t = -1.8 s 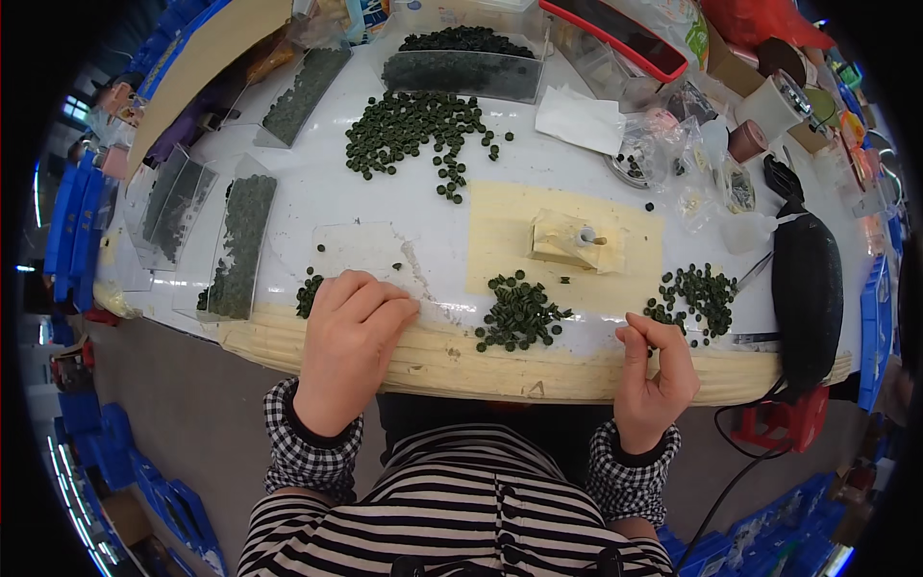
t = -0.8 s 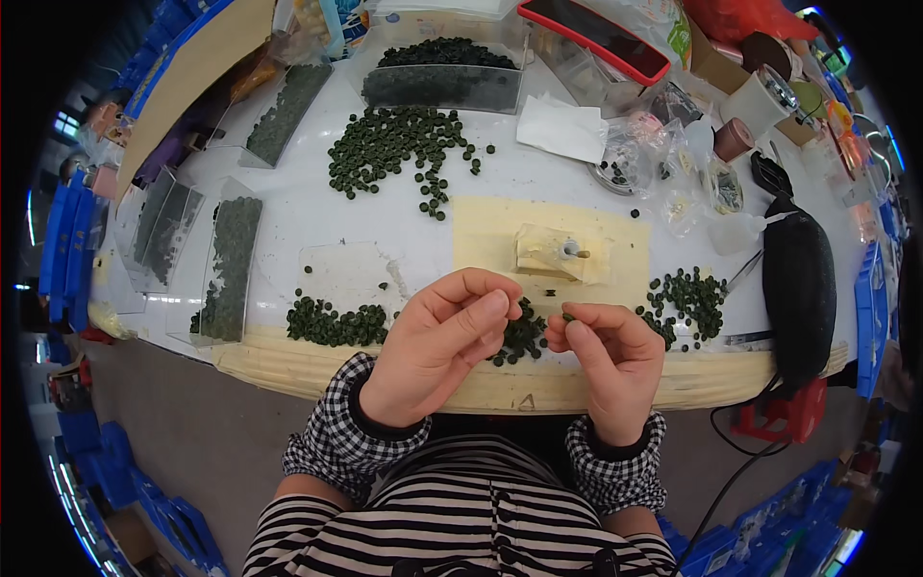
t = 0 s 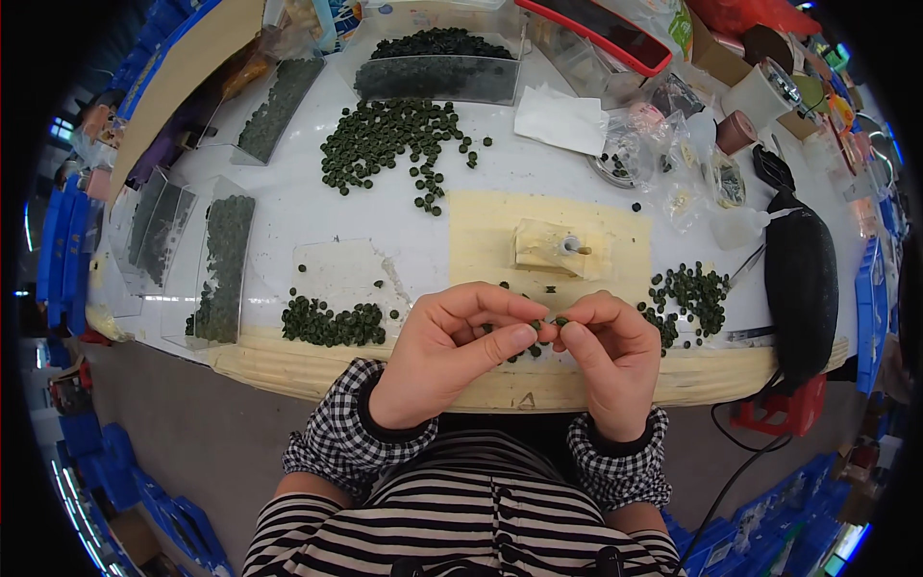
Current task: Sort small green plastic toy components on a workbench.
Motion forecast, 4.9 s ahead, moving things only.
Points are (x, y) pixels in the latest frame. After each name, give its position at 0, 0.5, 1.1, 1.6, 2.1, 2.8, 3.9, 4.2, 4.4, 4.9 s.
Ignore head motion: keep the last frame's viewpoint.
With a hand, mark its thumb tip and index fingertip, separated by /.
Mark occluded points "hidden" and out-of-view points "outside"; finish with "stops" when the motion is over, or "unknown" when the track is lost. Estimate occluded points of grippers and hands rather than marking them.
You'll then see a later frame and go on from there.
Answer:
small green plastic disc: (535, 326) (490, 320) (550, 333) (551, 325) (538, 317) (543, 327) (538, 327) stops
small green plastic toy part: (561, 320) (561, 333) (558, 329) (557, 324) (541, 317) (546, 327) (541, 327) stops
left hand: (526, 334)/(539, 309) (480, 333)/(488, 311) (533, 343)/(543, 321) (536, 340)/(539, 321) (522, 326)/(531, 304) (523, 337)/(538, 314) (519, 330)/(535, 312) (518, 337)/(530, 316) stops
right hand: (560, 332)/(562, 316) (560, 344)/(568, 335) (553, 337)/(560, 320) (552, 337)/(558, 319) (543, 348)/(543, 316) (541, 354)/(543, 323) (538, 354)/(541, 322) stops

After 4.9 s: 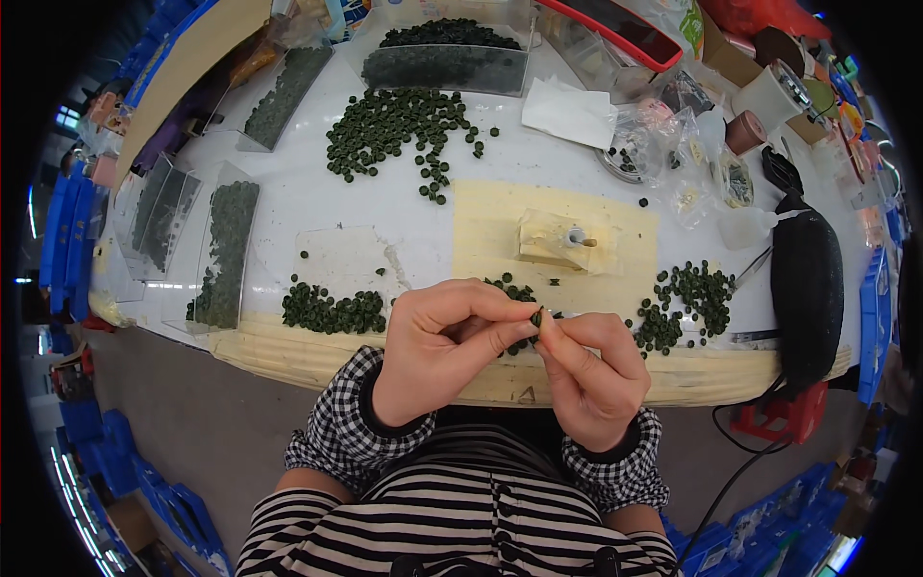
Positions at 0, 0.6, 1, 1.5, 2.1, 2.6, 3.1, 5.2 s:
left hand: (518, 331)/(529, 310) (525, 329)/(539, 308) (515, 322)/(530, 289) (489, 286)/(549, 260) (324, 205)/(347, 173) (317, 193)/(332, 178) (320, 221)/(332, 189) (321, 195)/(349, 178)
right hand: (539, 343)/(538, 316) (545, 345)/(549, 316) (564, 336)/(571, 306) (535, 340)/(534, 321) (525, 352)/(542, 349) (530, 356)/(548, 353) (531, 365)/(547, 358) (531, 357)/(546, 352)

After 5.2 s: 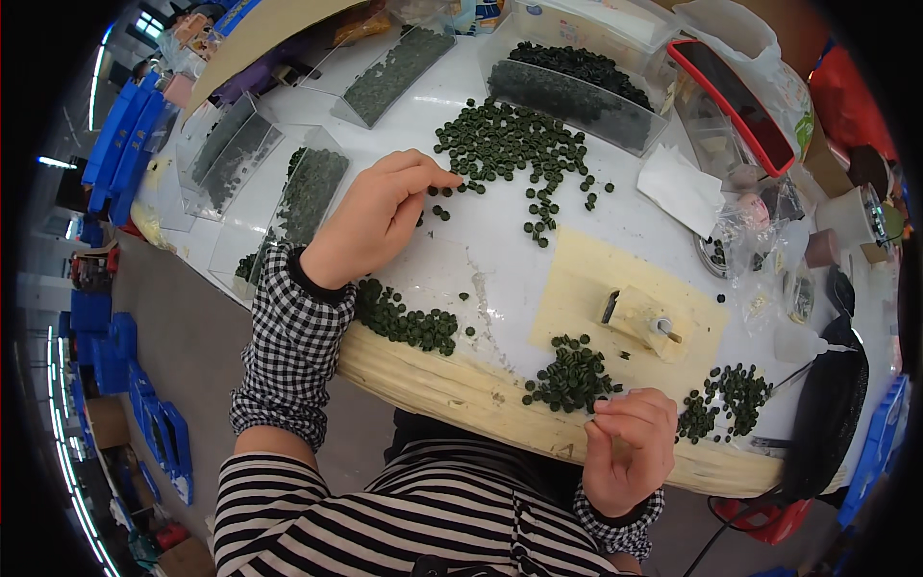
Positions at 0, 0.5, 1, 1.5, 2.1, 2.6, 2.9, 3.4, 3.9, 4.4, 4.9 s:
left hand: (415, 192)/(449, 184) (413, 193)/(452, 184) (406, 205)/(437, 212) (401, 179)/(448, 171) (409, 189)/(457, 177) (405, 186)/(453, 176) (409, 186)/(461, 177) (417, 189)/(464, 181) (403, 189)/(443, 178) (392, 183)/(439, 163) (395, 173)/(440, 160)

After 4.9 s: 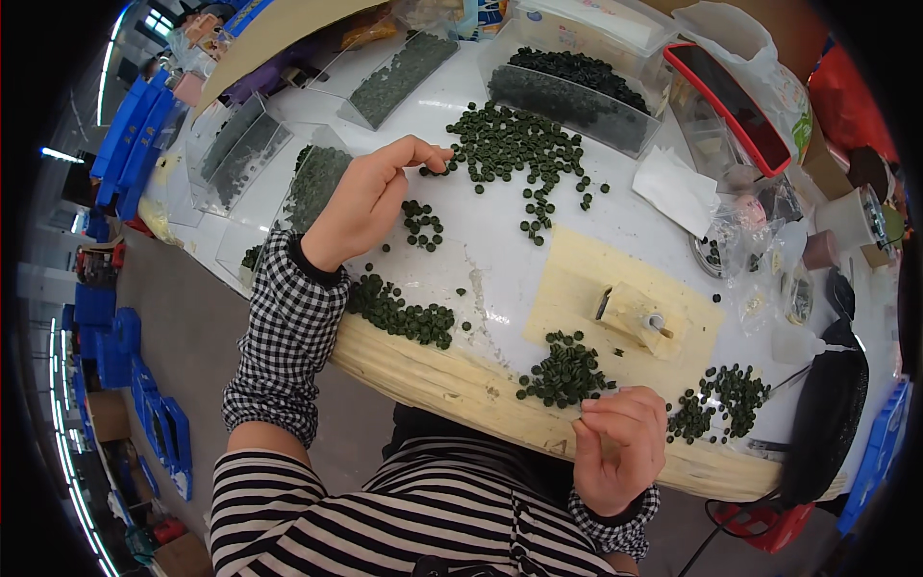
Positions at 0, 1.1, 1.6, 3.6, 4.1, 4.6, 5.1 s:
left hand: (398, 173)/(441, 161) (416, 173)/(457, 156) (413, 162)/(455, 139) (439, 197)/(481, 186) (438, 202)/(477, 203) (447, 184)/(499, 160) (431, 170)/(483, 155)

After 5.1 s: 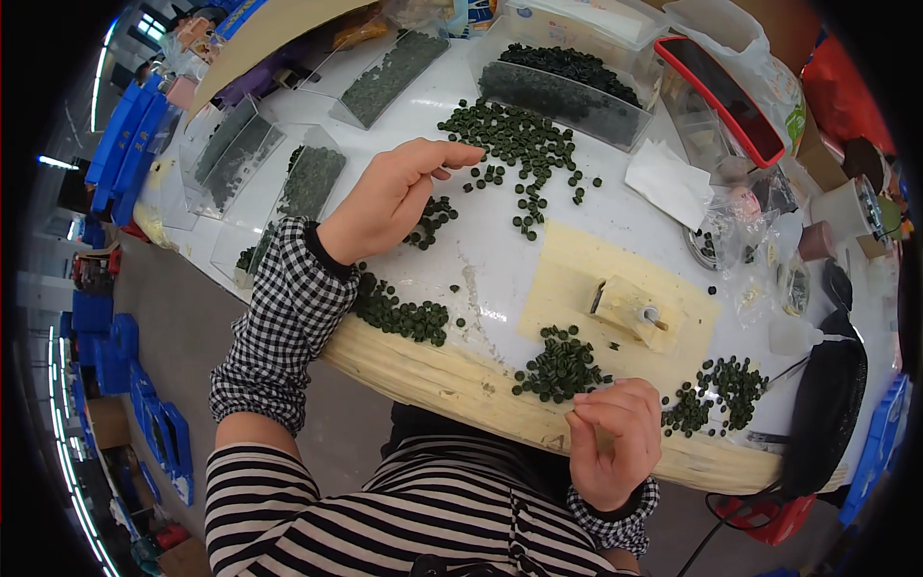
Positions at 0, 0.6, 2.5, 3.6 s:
left hand: (423, 168)/(475, 151) (431, 176)/(486, 167) (459, 190)/(510, 179) (420, 162)/(468, 139)

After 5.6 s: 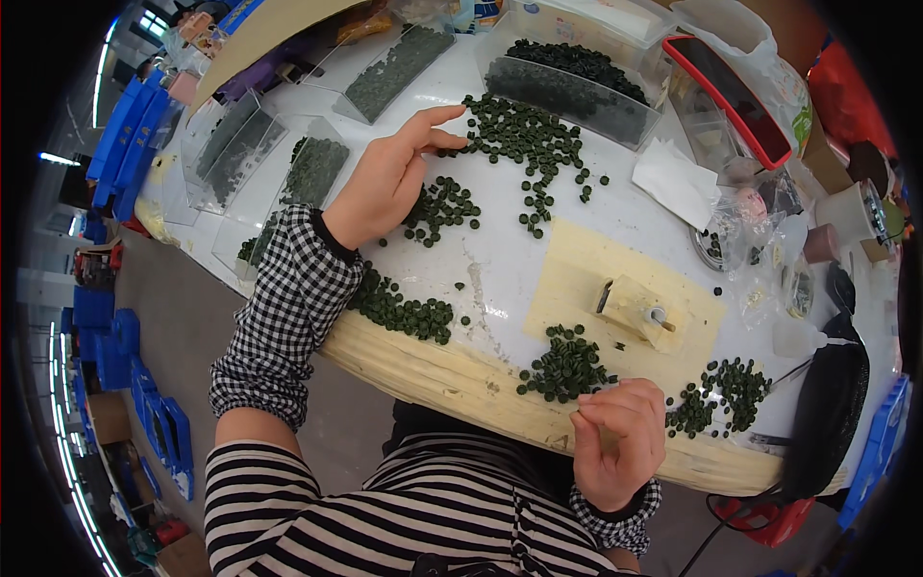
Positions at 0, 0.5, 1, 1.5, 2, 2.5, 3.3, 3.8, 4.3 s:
left hand: (410, 154)/(459, 109) (414, 153)/(457, 105) (414, 159)/(466, 123) (424, 157)/(478, 104) (429, 156)/(480, 101) (423, 154)/(471, 95) (439, 159)/(500, 119) (444, 158)/(501, 117) (448, 184)/(516, 171)

